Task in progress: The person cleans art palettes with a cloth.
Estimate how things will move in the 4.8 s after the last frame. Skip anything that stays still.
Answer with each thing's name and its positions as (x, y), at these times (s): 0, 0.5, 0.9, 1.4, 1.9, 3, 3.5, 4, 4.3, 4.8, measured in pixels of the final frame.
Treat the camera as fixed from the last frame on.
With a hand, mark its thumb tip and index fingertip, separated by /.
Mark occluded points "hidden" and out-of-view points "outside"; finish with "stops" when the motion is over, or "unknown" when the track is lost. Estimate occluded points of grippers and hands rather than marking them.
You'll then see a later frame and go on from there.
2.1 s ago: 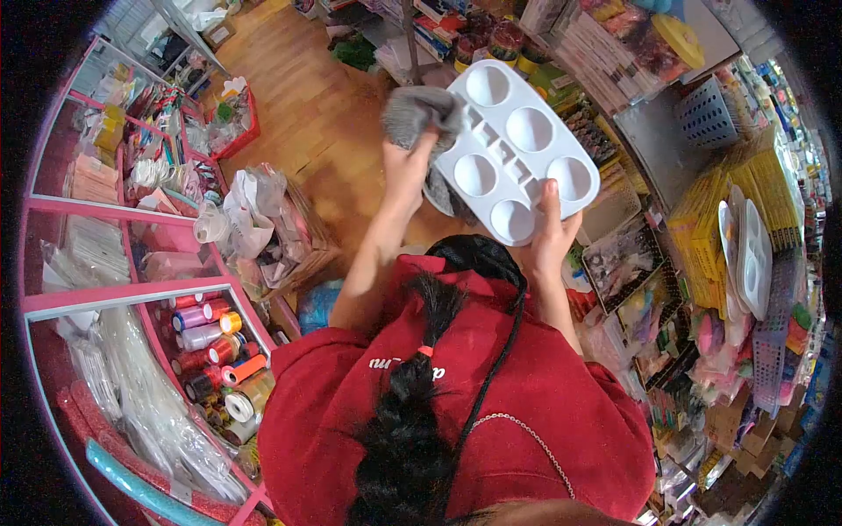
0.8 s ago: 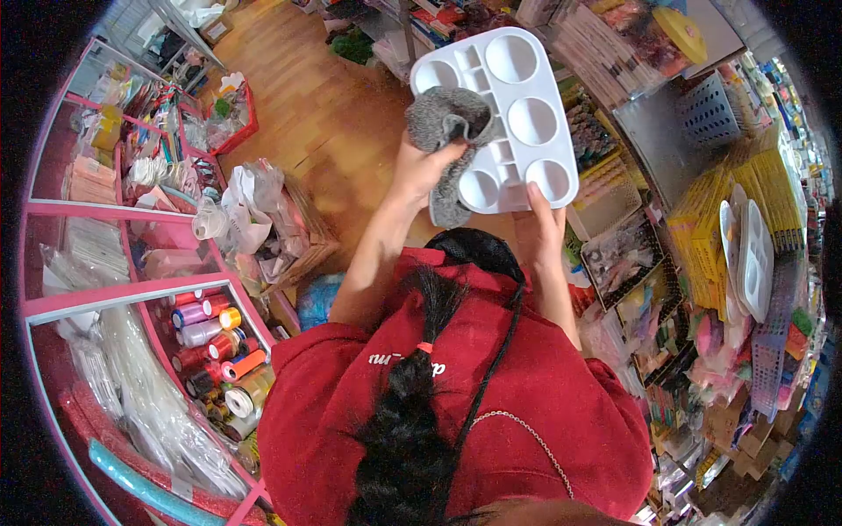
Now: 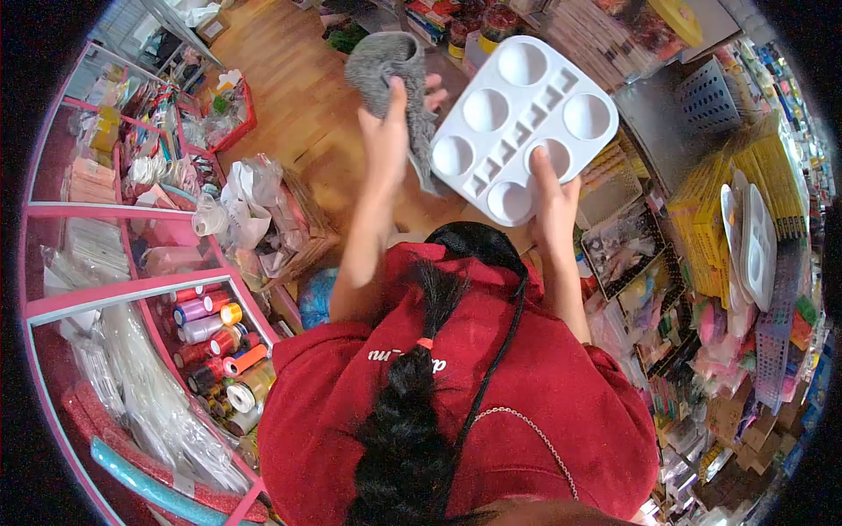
gray cloth: (392, 82) (461, 135) (466, 153) (463, 142) (460, 142) (458, 160) (463, 116) (413, 83) (490, 136) (471, 139)
white rectangular six-well palette: (522, 130) (537, 135) (541, 132) (530, 132) (582, 135) (555, 138) (510, 173) (516, 152) (525, 152) (515, 158)
left hand: (396, 75)/(419, 70) (461, 151)/(454, 106) (468, 162)/(466, 115) (458, 138)/(452, 108) (461, 130)/(454, 99) (479, 138)/(474, 122) (467, 125)/(461, 112) (385, 58)/(415, 58) (486, 146)/(462, 98) (466, 135)/(466, 128)
right hand: (543, 149)/(532, 141) (555, 147)/(550, 133) (553, 150)/(553, 136) (549, 154)/(544, 141) (585, 158)/(578, 139) (597, 177)/(560, 153) (540, 172)/(528, 161) (557, 151)/(539, 145) (560, 156)/(546, 148) (547, 171)/(528, 162)

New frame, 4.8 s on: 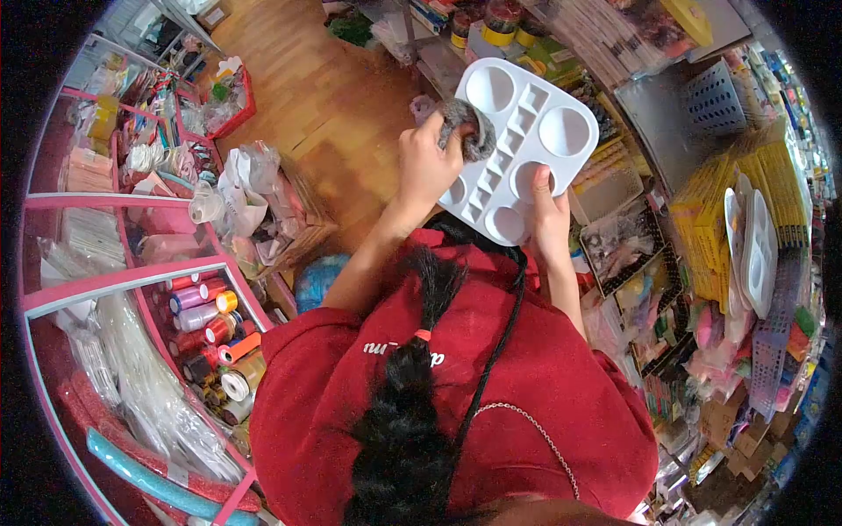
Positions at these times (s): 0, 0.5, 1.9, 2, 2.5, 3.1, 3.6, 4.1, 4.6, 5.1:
gray cloth: (467, 129) (449, 143) (503, 135) (513, 135) (510, 122) outside hidden outside stops
white rectangular six-well palette: (512, 150) (541, 140) (551, 137) (557, 137) (553, 137) (542, 89) (573, 118) (620, 160) (629, 172) (638, 131)
left hand: (462, 124)/(462, 117) (464, 154)/(466, 122) (501, 137)/(514, 123) (512, 125)/(520, 115) (500, 136)/(512, 125) unknown
right hand: (545, 164)/(525, 154) (574, 153)/(565, 143) (576, 163)/(559, 161) (567, 171)/(558, 166) (573, 145)/(563, 150) (554, 69)/(553, 71) (577, 106)/(591, 113) (639, 160)/(641, 161) (681, 180)/(663, 170) (660, 216)/(649, 203)

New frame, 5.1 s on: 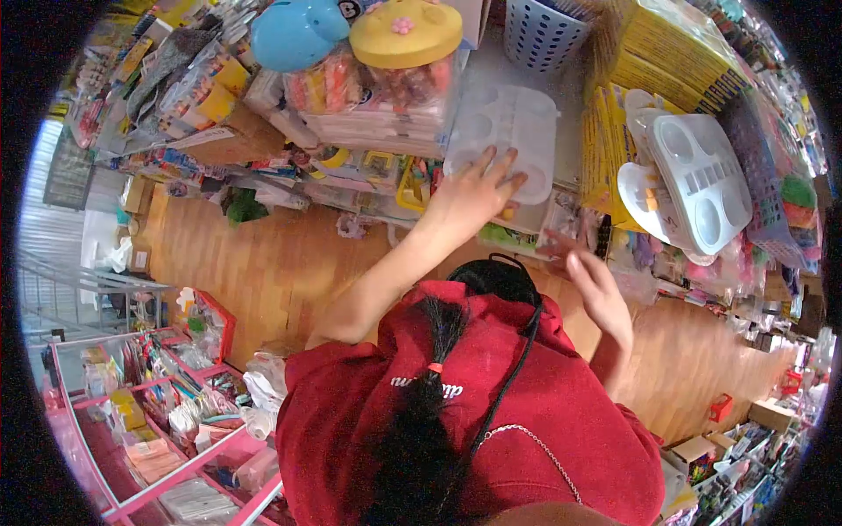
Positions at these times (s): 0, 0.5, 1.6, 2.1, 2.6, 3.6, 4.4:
white rectangular six-well palette: (503, 142) (499, 121) (499, 121) (499, 121) hidden hidden hidden
white rectangular six-well palette: (701, 180) (699, 170) (782, 169) (540, 154) (507, 118) stops
white rectangular six-well palette: hidden hidden (698, 180) (698, 180) (698, 180) (698, 173) (720, 172)
left hand: (503, 200)/(523, 174) (512, 181)/(523, 152) (508, 182)/(527, 160) (431, 202)/(442, 194) (445, 198)/(458, 189) (535, 171)/(536, 132) (533, 170)/(534, 131)
right hand: (567, 259)/(554, 235) (691, 194)/(710, 174) (795, 256)/(810, 235) (526, 234)/(515, 219) (503, 176)/(487, 142) (680, 207)/(697, 174) (728, 189)/(733, 161)

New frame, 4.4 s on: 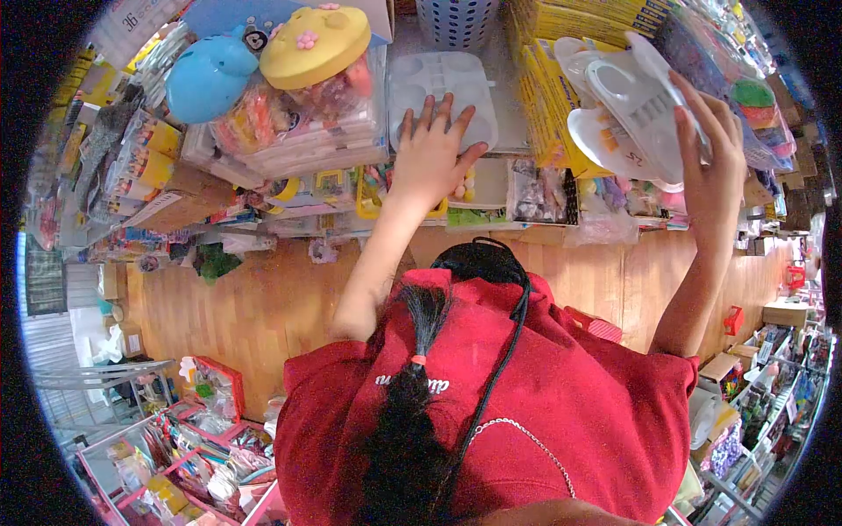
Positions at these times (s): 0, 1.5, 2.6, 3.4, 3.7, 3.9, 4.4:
white rectangular six-well palette: (668, 95) (439, 95) (431, 102) (431, 102) hidden hidden hidden
white rectangular six-well palette: (637, 116) (637, 116) (662, 91) (461, 111) (444, 98) (433, 94) (401, 89)
left hand: (480, 145)/(470, 107) (457, 141)/(449, 103) (474, 131)/(459, 100) (462, 220)/(470, 211) (433, 202)/(441, 194) (430, 167)/(434, 151) (459, 146)/(453, 116)
right hand: (681, 109)/(679, 80) (468, 174)/(457, 142) (664, 117)/(667, 88) (515, 170)/(496, 146) (471, 152)/(447, 128) (454, 152)/(437, 128) (583, 218)/(586, 186)

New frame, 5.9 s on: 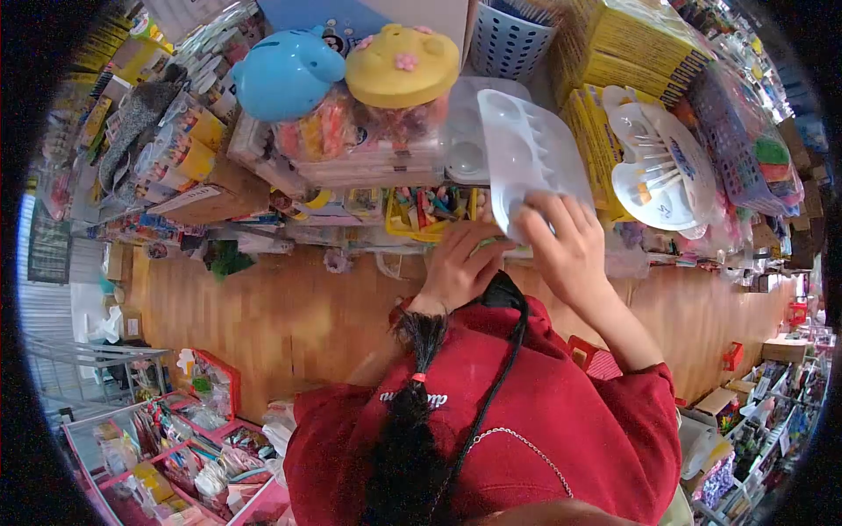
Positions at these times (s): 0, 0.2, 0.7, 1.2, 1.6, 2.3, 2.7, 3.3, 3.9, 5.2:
gray cloth: (137, 121) (137, 121) (137, 121) (137, 121) (137, 121) (137, 121) (137, 121) (137, 121) (137, 121) (121, 138)
white rectangular six-well palette: (533, 160) (502, 134) (492, 124) (488, 126) (488, 126) (488, 126) (488, 126) (488, 126) (488, 126) hidden
packaged oval palette with brushes: (659, 164) (659, 164) (659, 164) (659, 164) (684, 176) (754, 192) (758, 310) (623, 244) (566, 223) (201, 304)
left hand: (496, 257)/(504, 242) (493, 249)/(503, 242) (503, 196)/(510, 178) (526, 178)/(519, 143) (527, 176)/(521, 143) (527, 177)/(520, 146) (547, 204)/(541, 162) (568, 322)/(600, 323) (506, 340)/(512, 307) (166, 357)/(175, 318)
right hand: (529, 231)/(523, 213) (499, 191)/(493, 171) (499, 212)/(494, 181) (683, 262)/(710, 220) (677, 230)/(685, 194) (756, 236)/(758, 224) (771, 266)/(760, 241) (589, 186)/(553, 172) (619, 256)/(590, 219) (71, 180)/(64, 162)

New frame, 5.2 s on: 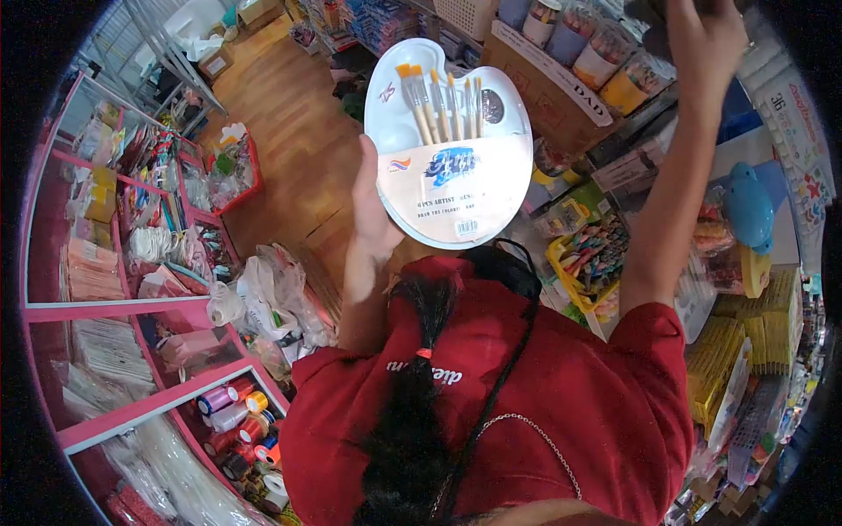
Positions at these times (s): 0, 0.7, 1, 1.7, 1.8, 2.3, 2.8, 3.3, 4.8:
gray cloth: (664, 18) (488, 86) (460, 168) (468, 148) (485, 82) (500, 90) (512, 95) (524, 90) (468, 196)
packaged oval palette with brushes: (447, 145) (479, 137) (465, 117) (466, 119) (478, 134) (468, 138) (447, 142) (457, 143) (387, 124)
left hand: (361, 138)/(414, 121) (427, 138)/(471, 124) (395, 128)/(448, 116) (388, 119)/(437, 105) (403, 121)/(449, 111) (393, 131)/(435, 115) (363, 155)/(406, 130) (379, 159)/(418, 131) (332, 155)/(355, 126)
right hand: outside (469, 91)/(490, 38) (444, 164)/(451, 142) (446, 149)/(445, 133) (467, 87)/(472, 72) (488, 92)/(493, 82) (500, 98)/(509, 93) (504, 93)/(514, 86) (466, 191)/(472, 179)

